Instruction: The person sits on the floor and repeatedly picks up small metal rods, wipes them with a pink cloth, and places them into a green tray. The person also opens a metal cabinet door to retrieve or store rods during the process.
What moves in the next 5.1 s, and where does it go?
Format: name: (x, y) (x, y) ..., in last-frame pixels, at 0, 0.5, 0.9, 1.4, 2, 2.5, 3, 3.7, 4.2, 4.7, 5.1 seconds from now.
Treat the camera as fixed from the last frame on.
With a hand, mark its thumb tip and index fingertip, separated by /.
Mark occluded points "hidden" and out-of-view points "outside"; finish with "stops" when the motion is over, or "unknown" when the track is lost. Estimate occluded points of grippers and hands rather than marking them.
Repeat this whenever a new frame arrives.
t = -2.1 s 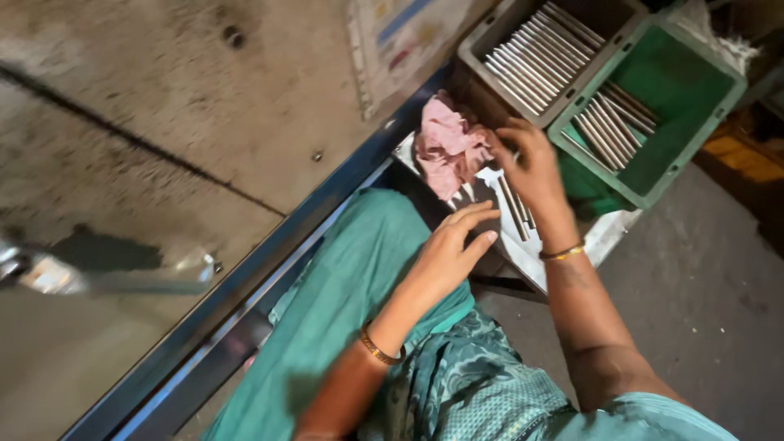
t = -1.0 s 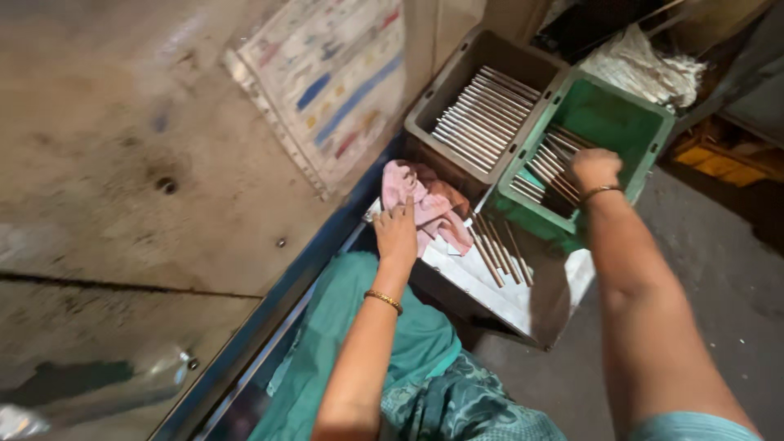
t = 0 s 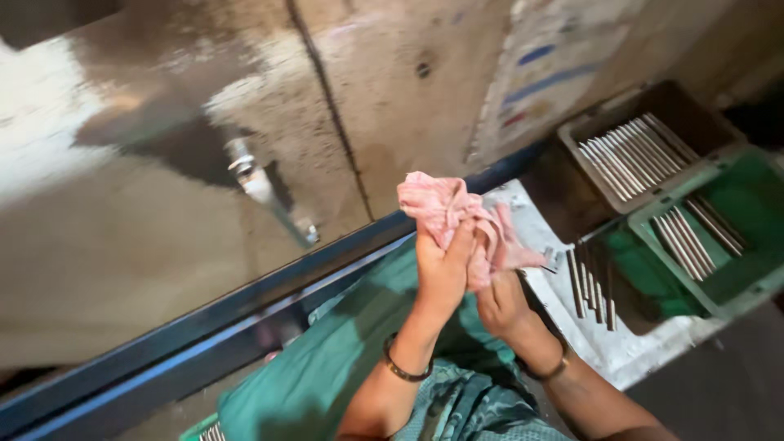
pink cloth: (459, 220) (360, 237) (434, 259) (465, 295) (521, 287) (533, 283) (525, 285) (509, 284) (472, 243) (392, 269) (449, 255)
metal rod: (587, 252) (497, 276) (399, 243) (480, 250) (604, 276) (626, 288) stops
metal rod: hidden hidden hidden hidden hidden hidden hidden hidden (535, 199) (416, 308) (426, 236)
left hand: (464, 221)/(448, 193) (339, 246)/(297, 212) (421, 244)/(433, 241) (484, 279)/(477, 262) (545, 289)/(514, 282) (553, 288)/(529, 280) (544, 287)/(523, 278) (526, 278)/(510, 267) (435, 225)/(453, 205) (343, 236)/(339, 231) (428, 251)/(425, 230)
right hand: (479, 274)/(478, 245) (538, 302)/(520, 308) (438, 290)/(430, 250) (490, 252)/(476, 236) (604, 266)/(601, 256) (679, 250)/(673, 242) (668, 263)/(671, 275) (673, 253)/(687, 269) (557, 258)/(548, 247) (442, 311)/(442, 306) (459, 280)/(451, 272)

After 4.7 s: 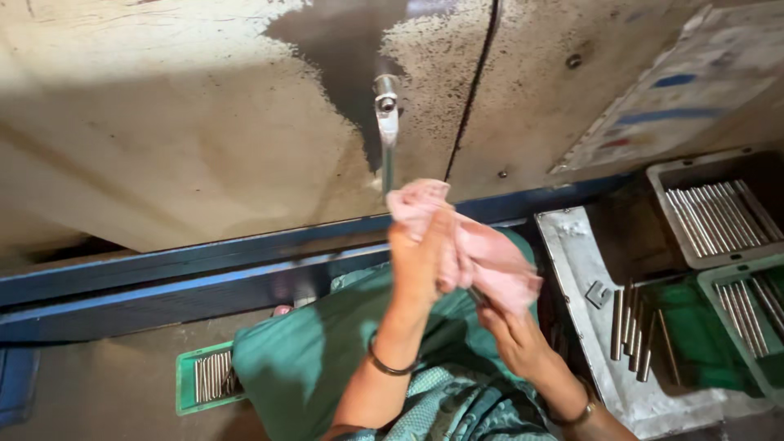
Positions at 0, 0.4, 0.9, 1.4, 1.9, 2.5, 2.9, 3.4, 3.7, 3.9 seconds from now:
pink cloth: (468, 249) (527, 252) (522, 263) (552, 258) (612, 228) stops
metal rod: (475, 294) (501, 230) (533, 232) outside (749, 274) (547, 208) (513, 240) (588, 153) outside outside
left hand: (436, 203)/(430, 199) (510, 242)/(509, 223) (540, 266)/(531, 243) (607, 295)/(597, 268) (659, 257)/(662, 201) (507, 253)/(519, 246) (454, 255)/(472, 249) (406, 177)/(423, 154) (412, 115)/(449, 67) (406, 93)/(443, 44)
right hand: (491, 306)/(491, 302) (516, 283)/(508, 274) (591, 265)/(582, 243) outside outside (567, 200)/(537, 205) (547, 212)/(514, 233) (602, 153)/(537, 130) outside outside

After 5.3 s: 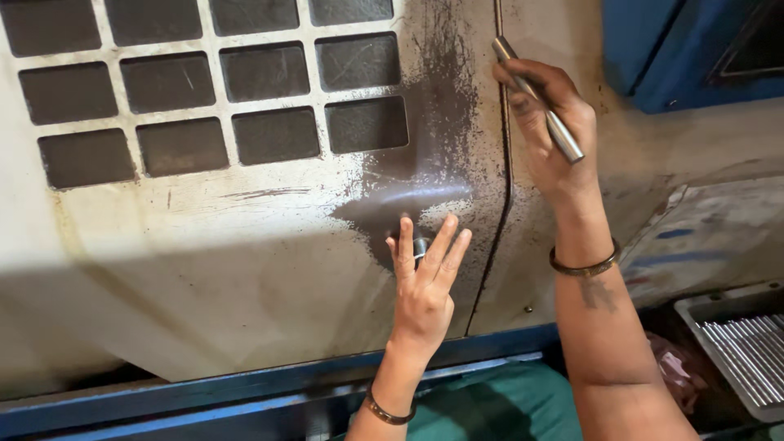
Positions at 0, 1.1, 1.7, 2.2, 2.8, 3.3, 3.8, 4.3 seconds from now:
metal rod: (539, 100) (541, 100) (590, 104) (607, 110) stops
sliding metal door with grid window: (251, 214) (251, 214) (267, 209) (270, 218) (285, 210) stops
left hand: (431, 274)/(468, 234) (434, 272)/(470, 240) (427, 272)/(457, 240) (421, 276)/(449, 246) (445, 276)/(473, 245) (493, 185)/(529, 159) (506, 183)/(484, 88) (515, 178)/(478, 83)
right hand: (513, 94)/(514, 67) (518, 88)/(515, 67) (568, 96)/(558, 72) (588, 100)/(577, 74) (587, 99)/(576, 76) (586, 100)/(574, 77) (589, 98)/(574, 82) (592, 99)/(579, 78)

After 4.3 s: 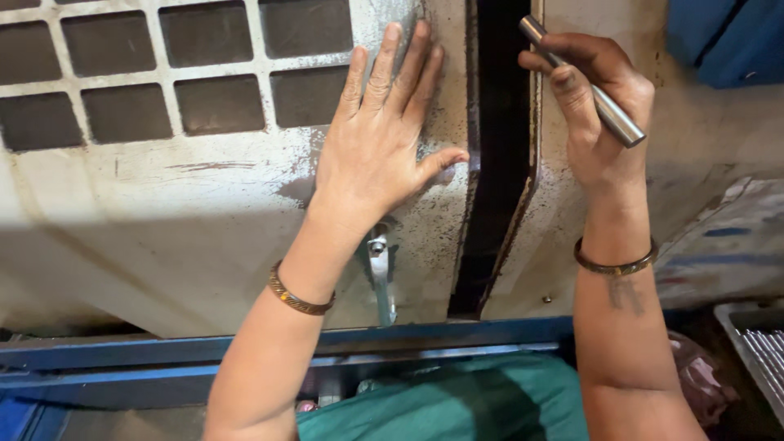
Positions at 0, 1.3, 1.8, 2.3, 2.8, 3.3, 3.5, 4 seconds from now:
left hand: (473, 161)/(436, 46) (464, 139)/(422, 74) (464, 139)/(422, 74) (466, 141)/(423, 74) (494, 176)/(471, 94) (497, 171)/(464, 84) (494, 171)/(454, 82) (493, 169)/(445, 79)

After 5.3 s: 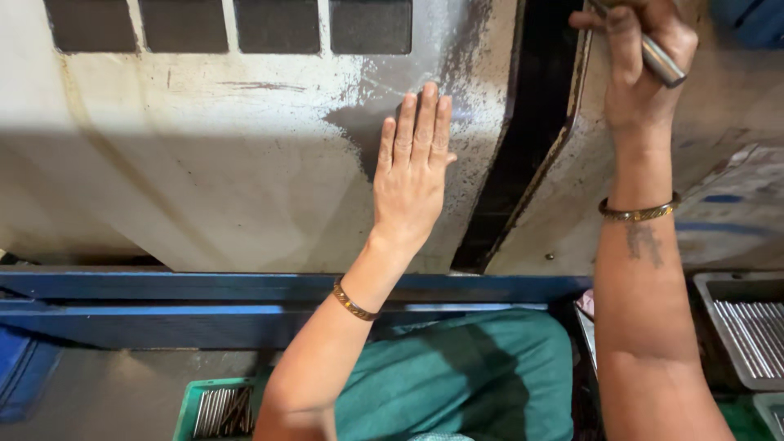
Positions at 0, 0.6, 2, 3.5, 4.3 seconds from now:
metal rod: (639, 42) (628, 32) (386, 102) (343, 79) (341, 74)
metal rod: hidden hidden (391, 90) (342, 96) (341, 95)
sliding metal door with grid window: (257, 110) (146, 107) (38, 124) (35, 113) (35, 113)
left hand: (451, 153)/(441, 98) (307, 153)/(309, 99) (203, 174)/(194, 129) (201, 176)/(193, 130) (199, 169)/(192, 125)
right hand: (618, 3)/outside (619, 13)/outside (433, 65)/(400, 65) (318, 90)/(359, 75) (315, 90)/(357, 69)

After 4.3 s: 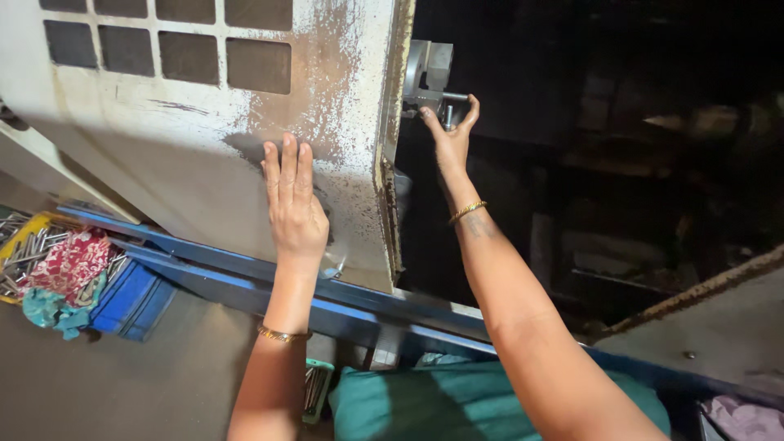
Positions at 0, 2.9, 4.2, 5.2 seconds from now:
metal rod: (448, 118) hidden (582, 428) (589, 430)
sliding metal door with grid window: (184, 125) (429, 155) (437, 205) (437, 205)
left hand: (304, 184)/(306, 146) (561, 261)/(540, 213) outside/(594, 423) (595, 428)/(597, 423)

